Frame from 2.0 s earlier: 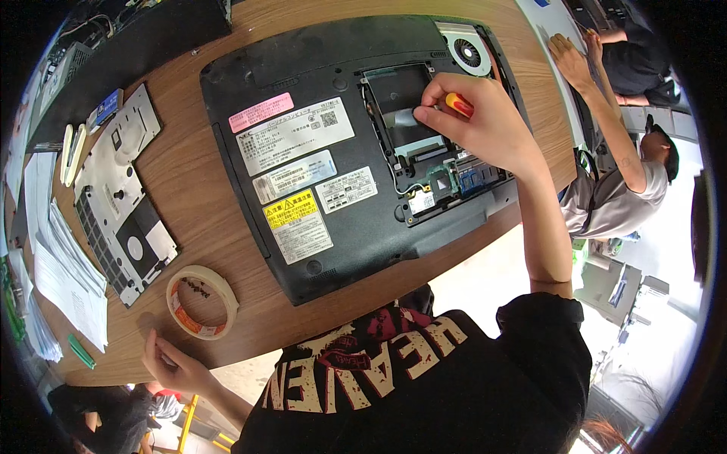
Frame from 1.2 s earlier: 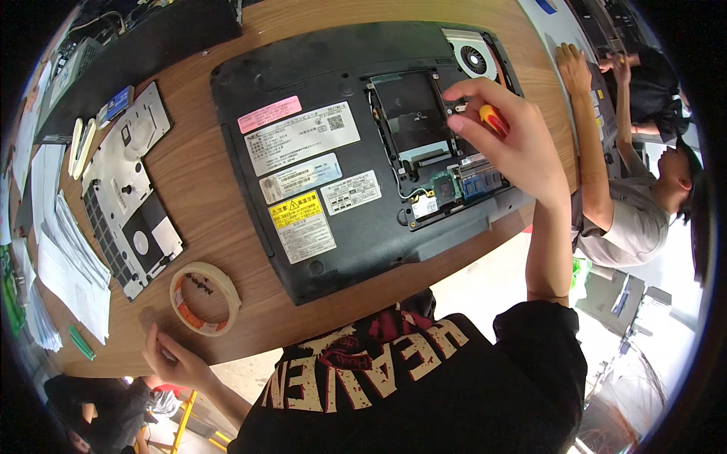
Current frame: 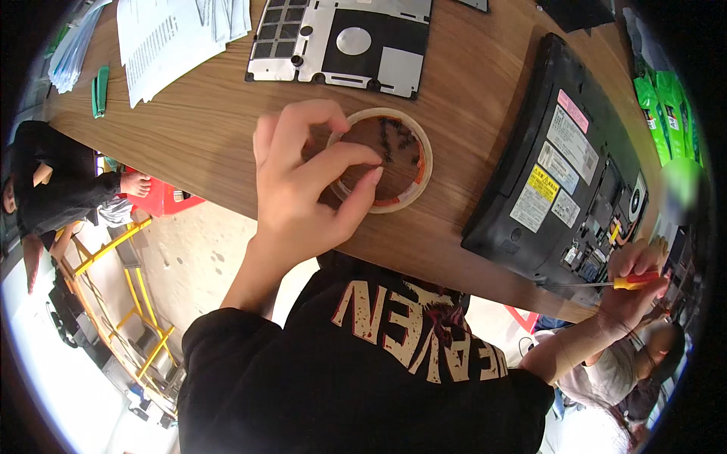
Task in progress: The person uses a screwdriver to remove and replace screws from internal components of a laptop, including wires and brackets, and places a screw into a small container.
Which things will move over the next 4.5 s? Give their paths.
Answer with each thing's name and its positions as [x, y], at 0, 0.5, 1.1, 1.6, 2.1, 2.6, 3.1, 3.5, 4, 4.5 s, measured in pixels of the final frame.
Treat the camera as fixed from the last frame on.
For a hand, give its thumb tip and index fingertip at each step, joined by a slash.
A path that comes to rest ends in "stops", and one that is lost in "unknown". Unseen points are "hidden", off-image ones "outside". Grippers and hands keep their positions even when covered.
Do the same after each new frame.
yellow and red screwdriver: [618, 284] [611, 290] [590, 329] [564, 335] [569, 328] [574, 333] [579, 338] [606, 334] [627, 300] [625, 288]
small black screw: hidden [397, 160] [506, 231] [548, 262] [549, 259] [549, 255] stops
left hand: [359, 171]/[366, 160] [379, 167]/[382, 157] [488, 221]/[502, 214] [540, 262]/[555, 262] [541, 254]/[557, 251] [540, 258]/[556, 249] [530, 249]/[551, 241] [501, 272]/[495, 249] [445, 286]/[407, 268] [453, 288]/[416, 267]
right hand: [665, 288]/[638, 272] [656, 298]/[630, 282] [624, 340]/[609, 328] [592, 344]/[580, 335] [599, 336]/[585, 328] unknown

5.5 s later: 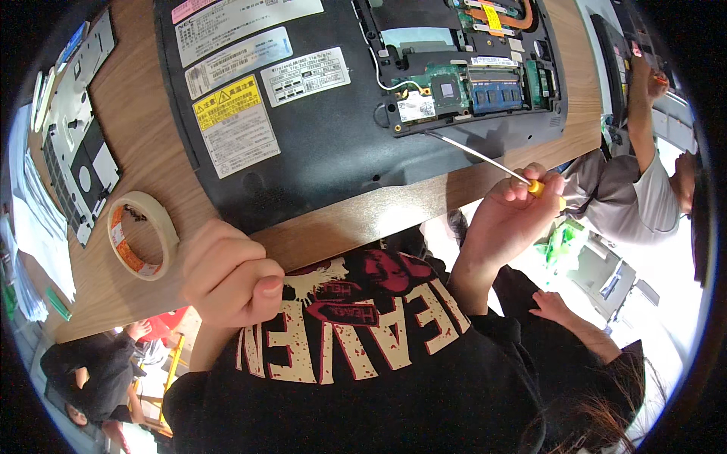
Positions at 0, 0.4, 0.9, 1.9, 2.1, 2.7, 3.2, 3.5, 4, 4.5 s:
yellow and red screwdriver: [526, 183] [514, 181] [514, 178] [508, 176] [508, 175] [523, 187] stops
small black screw: [398, 127] [398, 127] [398, 127] [398, 127] [404, 124] [400, 125] [384, 124] [375, 121] [375, 126] [385, 126]
right hand: [562, 183]/[548, 177] [550, 182]/[538, 175] [548, 178]/[536, 171] [546, 177]/[537, 166] [544, 178]/[535, 165] [556, 189]/[541, 182] [562, 189]/[546, 183] [561, 190]/[548, 178] stops

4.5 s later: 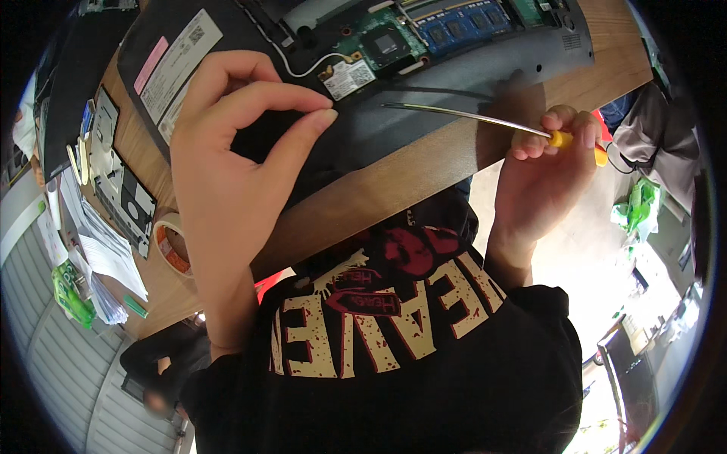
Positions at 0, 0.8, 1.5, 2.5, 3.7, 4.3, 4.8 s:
yellow and red screwdriver: [549, 136] [566, 138] [538, 121] [357, 133] [268, 239] outside [586, 51]
small black screw: [334, 108] [345, 105] [361, 105] hidden [330, 102] [334, 75] hidden
left hand: [309, 121]/[301, 102] [320, 126]/[315, 101] [328, 127]/[326, 102] [316, 121]/[314, 89] [310, 126]/[303, 99] [319, 100]/[312, 74] [239, 137]/[213, 108]
right hand: [594, 135]/[576, 115] [618, 133]/[600, 122] [610, 90]/[578, 94] [286, 71]/[371, 43] unknown

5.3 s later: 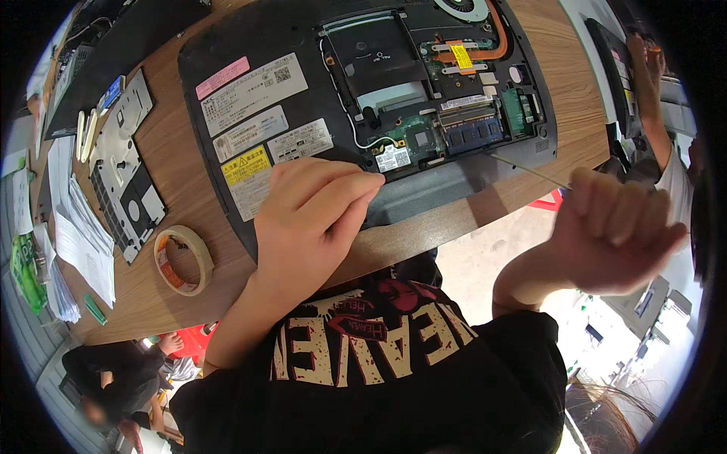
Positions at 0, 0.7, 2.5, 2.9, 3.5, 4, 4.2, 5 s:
yellow and red screwdriver: [562, 186] [523, 203] [513, 235] [513, 235] [514, 236] [522, 222] [490, 206] [458, 199]
right hand: [672, 220]/[636, 218] [640, 225]/[594, 244] [606, 249]/[569, 267] [606, 249]/[569, 267] [606, 249]/[570, 268] [631, 237]/[593, 266] [624, 219]/[577, 255] [620, 219]/[551, 241]

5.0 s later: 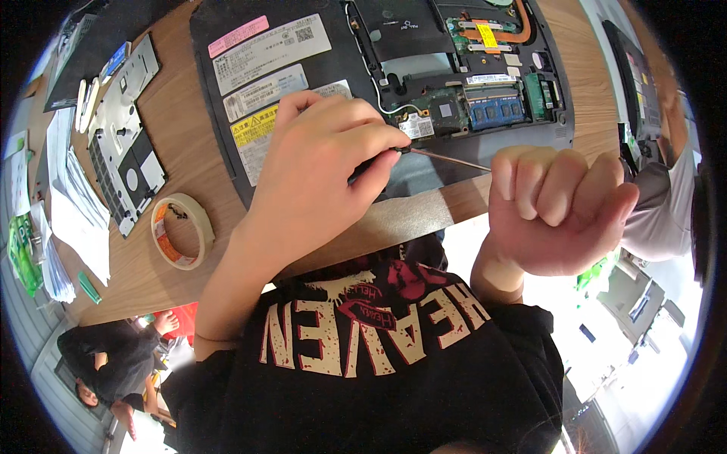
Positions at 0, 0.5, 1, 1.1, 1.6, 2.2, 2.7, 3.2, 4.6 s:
yellow and red screwdriver: [487, 169] [501, 185] [540, 185] [545, 184] [555, 168] [543, 147] [567, 164] [560, 148] [567, 350]
left hand: [384, 154]/[399, 142] [385, 149]/[392, 144] [378, 147]/[386, 142] [380, 148]/[388, 144] [380, 146]/[382, 140] [399, 150]/[395, 137] [395, 147]/[397, 141] [405, 144]/[404, 123] [407, 142]/[407, 129]
right hand: [646, 202]/[579, 220] [618, 208]/[561, 221] [586, 138]/[547, 199] [579, 129]/[544, 196] [532, 89]/[511, 179] [499, 88]/[473, 166] [523, 182]/[494, 61] [467, 218]/[524, 83] [564, 360]/[610, 311]

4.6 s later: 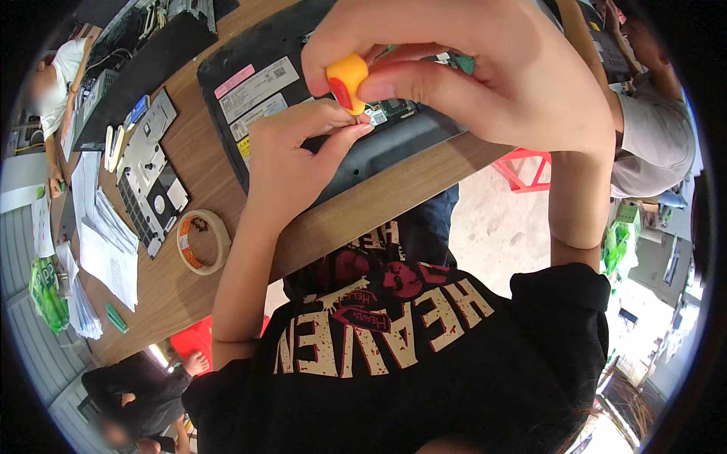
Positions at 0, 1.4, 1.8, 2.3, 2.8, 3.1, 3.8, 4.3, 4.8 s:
yellow and red screwdriver: [350, 89] [371, 96] [363, 85] [361, 102] [381, 97] [381, 123] hidden hidden [319, 76]
left hand: [358, 126]/[356, 117] [358, 126]/[366, 119] [362, 120]/[362, 113] [361, 125]/[365, 118] [367, 119]/[373, 115] [370, 124]/[378, 119] [412, 102]/[401, 100] [421, 112]/[404, 91] [403, 77]/[386, 60]
right hand: [369, 102]/[349, 60] [414, 104]/[412, 78] [424, 116]/[426, 86] [443, 102]/[447, 61] [409, 75]/[410, 48] [426, 104]/[425, 82] [382, 95]/[364, 77] [368, 93]/[369, 83] [325, 94]/[303, 62]

